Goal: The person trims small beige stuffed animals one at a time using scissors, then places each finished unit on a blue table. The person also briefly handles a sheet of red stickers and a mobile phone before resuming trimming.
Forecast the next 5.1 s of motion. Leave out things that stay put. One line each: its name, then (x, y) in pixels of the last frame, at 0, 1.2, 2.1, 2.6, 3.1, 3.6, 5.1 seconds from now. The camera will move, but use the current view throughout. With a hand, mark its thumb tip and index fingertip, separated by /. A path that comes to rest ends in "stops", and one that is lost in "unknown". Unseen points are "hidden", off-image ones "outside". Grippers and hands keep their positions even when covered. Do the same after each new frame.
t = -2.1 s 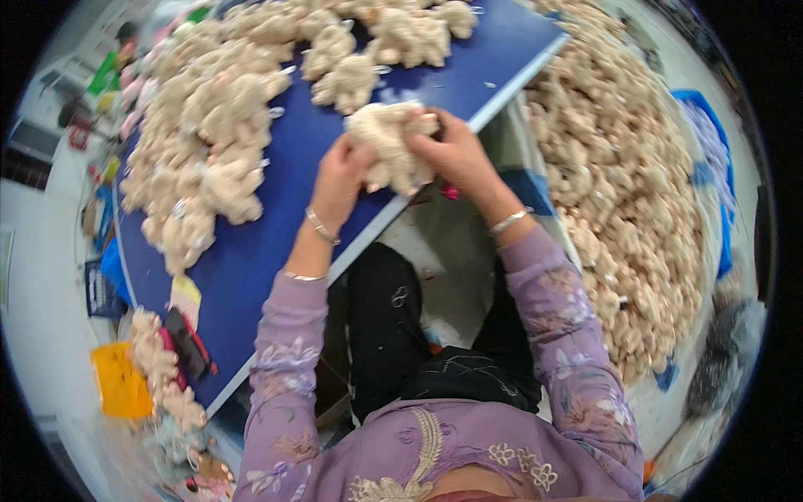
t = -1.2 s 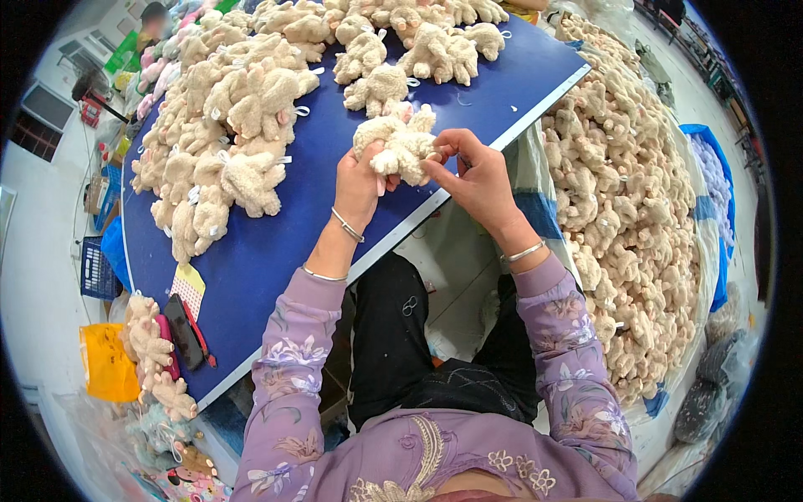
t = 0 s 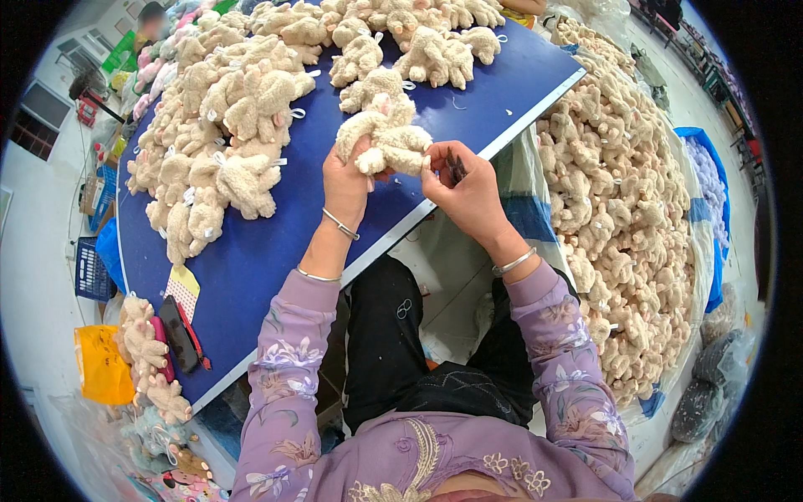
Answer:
thread snips with pink cord: (455, 167) (533, 144) (445, 160) (498, 124) (500, 125) (505, 127) (507, 131)
beige plush bunny: (261, 99) (261, 105) (357, 132) (441, 136) (427, 141) (423, 142) (455, 147)
beige plush bunny: (248, 182) (248, 182) (252, 204) (298, 188) stops
beige plush bunny: hidden hidden (292, 147) (346, 137) stops
left hand: (366, 134)/(376, 133) (269, 126)/(233, 122) (315, 171)/(303, 157) (428, 173)/(427, 146) (429, 150)/(443, 135) (383, 120)/(409, 115) (431, 144)/(429, 136)
right hand: (422, 171)/(427, 161) (539, 107)/(499, 98) (422, 167)/(423, 174) (475, 122)/(487, 113) (480, 118)/(466, 127) (479, 127)/(470, 129) (483, 133)/(485, 150)

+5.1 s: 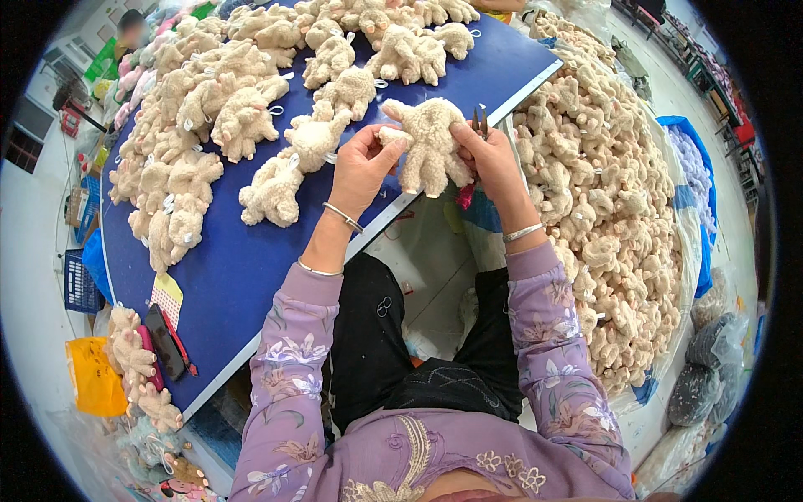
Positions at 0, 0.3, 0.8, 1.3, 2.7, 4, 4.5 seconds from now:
thread snips with pink cord: (479, 124) (474, 127) (464, 136) (480, 131) (457, 131) (475, 131) (460, 140)
beige plush bunny: (428, 143) (426, 140) (422, 145) (442, 142) (388, 134) stops
left hand: (402, 141)/(401, 133) (396, 136)/(398, 127) (399, 140)/(400, 131) (419, 159)/(414, 147) (378, 136)/(393, 152) (389, 141)/(397, 141) (397, 148)/(407, 140)
right hand: (455, 127)/(457, 144) (453, 127)/(461, 149) (440, 137)/(439, 150) (450, 135)/(449, 148) (443, 125)/(433, 135) (455, 129)/(449, 149) (432, 140)/(427, 138)

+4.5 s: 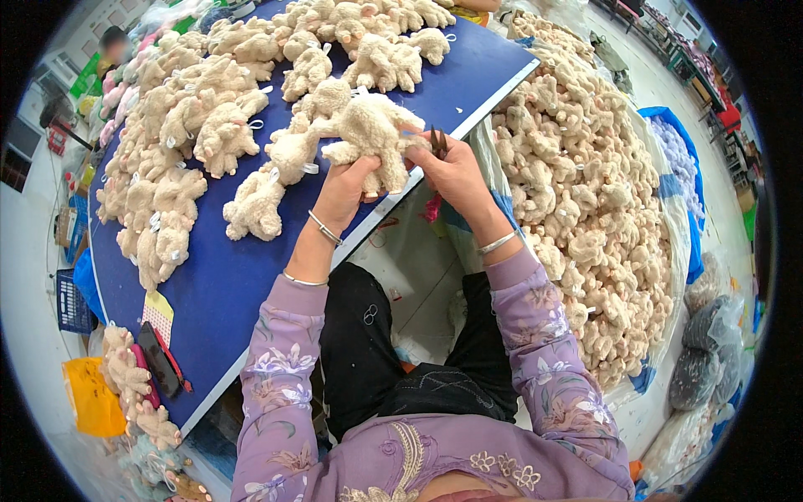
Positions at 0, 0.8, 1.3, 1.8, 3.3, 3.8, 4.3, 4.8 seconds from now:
thread snips with pink cord: (438, 146) (439, 150) (440, 148) (436, 154) (428, 156) (415, 170) (259, 257) (167, 291)
beige plush bunny: (370, 138) (384, 143) (385, 147) (384, 147) (386, 166) (372, 167) (210, 311) (231, 355)
left hand: (376, 157)/(386, 148) (371, 162)/(390, 159) (368, 159)/(399, 171) (372, 157)/(397, 170) (376, 148)/(381, 155) (375, 173)/(359, 178) (224, 299)/(215, 308) (228, 322)/(219, 325)
right hand: (409, 147)/(405, 146) (404, 156)/(406, 159) (410, 161)/(417, 173) (404, 158)/(404, 165) (400, 172)/(394, 174) (382, 180)/(384, 182) (246, 276)/(256, 270) (174, 301)/(180, 286)

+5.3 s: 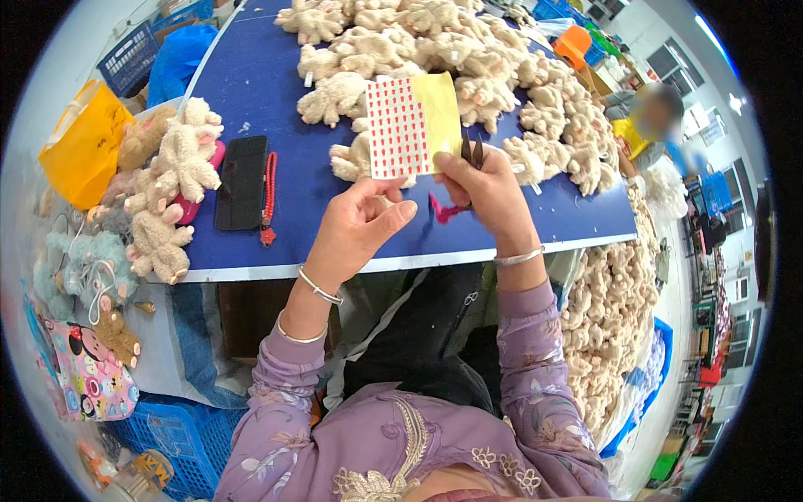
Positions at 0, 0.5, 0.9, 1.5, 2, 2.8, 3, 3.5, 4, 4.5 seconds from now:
thread snips with pink cord: (472, 153) (511, 246) (513, 251) (502, 251) (502, 247) (482, 197) (451, 176) (415, 164) (409, 161) (416, 169)
beige plush bunny: (354, 158) (354, 158) (354, 158) (354, 158) (354, 158) (354, 158) (387, 165) (381, 168) stops
sheet of red stickers: (414, 125) (456, 171) (457, 170) (439, 166) (433, 163) (310, 155) stops
left hand: (406, 203)/(399, 191) (444, 214)/(447, 219) (462, 227)/(469, 228) (456, 220)/(457, 221) (455, 220)/(457, 222) (376, 172)/(370, 146) (388, 201)/(391, 167) (384, 207)/(390, 176) stops
right hand: (436, 157)/(439, 176) (478, 230)/(487, 216) (474, 243)/(483, 234) (467, 236)/(480, 231) (463, 233)/(474, 234) (453, 203)/(457, 207) (428, 193)/(431, 193) (402, 187)/(411, 190) (398, 186)/(408, 187) (406, 184)/(419, 187)

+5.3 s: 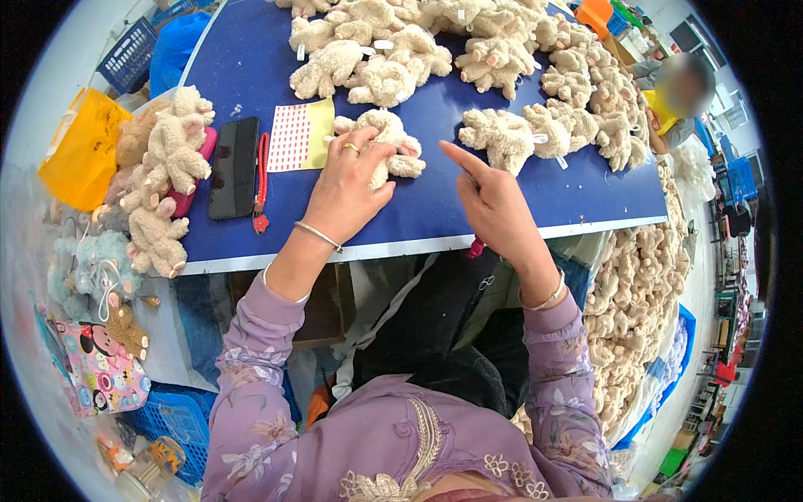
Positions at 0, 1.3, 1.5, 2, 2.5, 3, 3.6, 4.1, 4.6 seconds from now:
thread snips with pink cord: hidden hidden (535, 229) (575, 211) (584, 199) (585, 198) (583, 203) (587, 210) (592, 210)
beige plush bunny: (383, 142) (181, 149) (150, 193) stops
beige plush bunny: (497, 137) (497, 137) (497, 137) (505, 126) (555, 173) (549, 166) (554, 176) (567, 176) (569, 171)
left hand: (384, 183)/(389, 149) (202, 192)/(176, 154) (351, 192)/(352, 139) (506, 142)/(508, 114) (547, 164)/(554, 149) (549, 146)/(554, 142) (551, 151)/(553, 148) (550, 174)/(542, 168) (544, 162)/(541, 165)
right hand: (461, 181)/(446, 154) (484, 207)/(474, 204) (523, 218)/(500, 214) (562, 201)/(551, 201) (571, 189)/(564, 178) (569, 189)/(563, 183) (564, 191)/(559, 193) (571, 195)/(567, 186) (577, 194)/(577, 181)

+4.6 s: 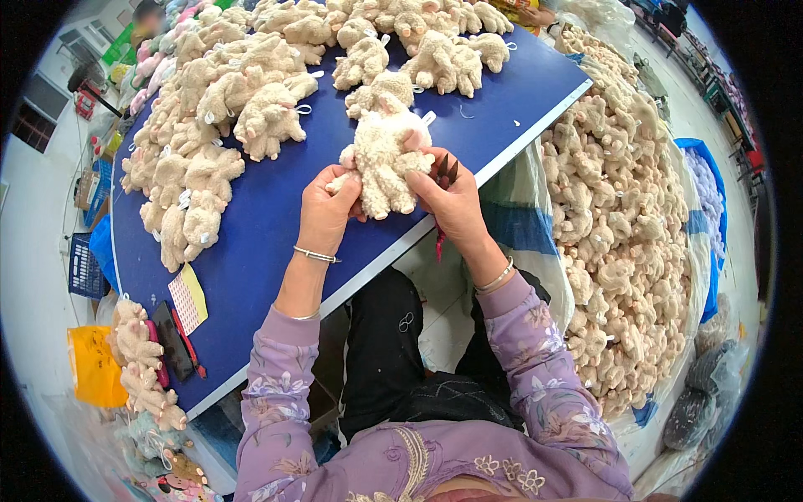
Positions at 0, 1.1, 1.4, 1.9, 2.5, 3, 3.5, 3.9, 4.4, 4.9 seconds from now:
thread snips with pink cord: (447, 173) (587, 133) (429, 133) (430, 149) (432, 172) (442, 158) (425, 179) (405, 182) (414, 166) (422, 152)
beige plush bunny: (386, 161) (648, 32) hidden hidden hidden hidden hidden hidden hidden hidden
beige plush bunny: (391, 136) (391, 136) (392, 141) (372, 178) (352, 167) (345, 166) (334, 161) (337, 158) hidden hidden
beige plush bunny: (272, 117) (272, 117) (272, 117) (272, 117) (272, 117) (272, 117) (272, 117) (272, 117) (268, 118) (371, 135)
left hand: (357, 175)/(361, 177) (321, 151)/(346, 148) (355, 158)/(357, 152) (385, 184)/(392, 165) (370, 173)/(370, 152) (368, 178)/(357, 155) (352, 160)/(342, 140) (359, 160)/(349, 143) (273, 148)/(251, 139) (375, 181)/(372, 184)
right hand: (409, 177)/(409, 157) (588, 105)/(561, 87) (408, 144)/(416, 125) (403, 147)/(397, 134) (405, 172)/(409, 168) (416, 155)/(415, 166) (385, 185)/(395, 179) (376, 187)/(386, 178) (472, 130)/(455, 125) (398, 157)/(402, 146)

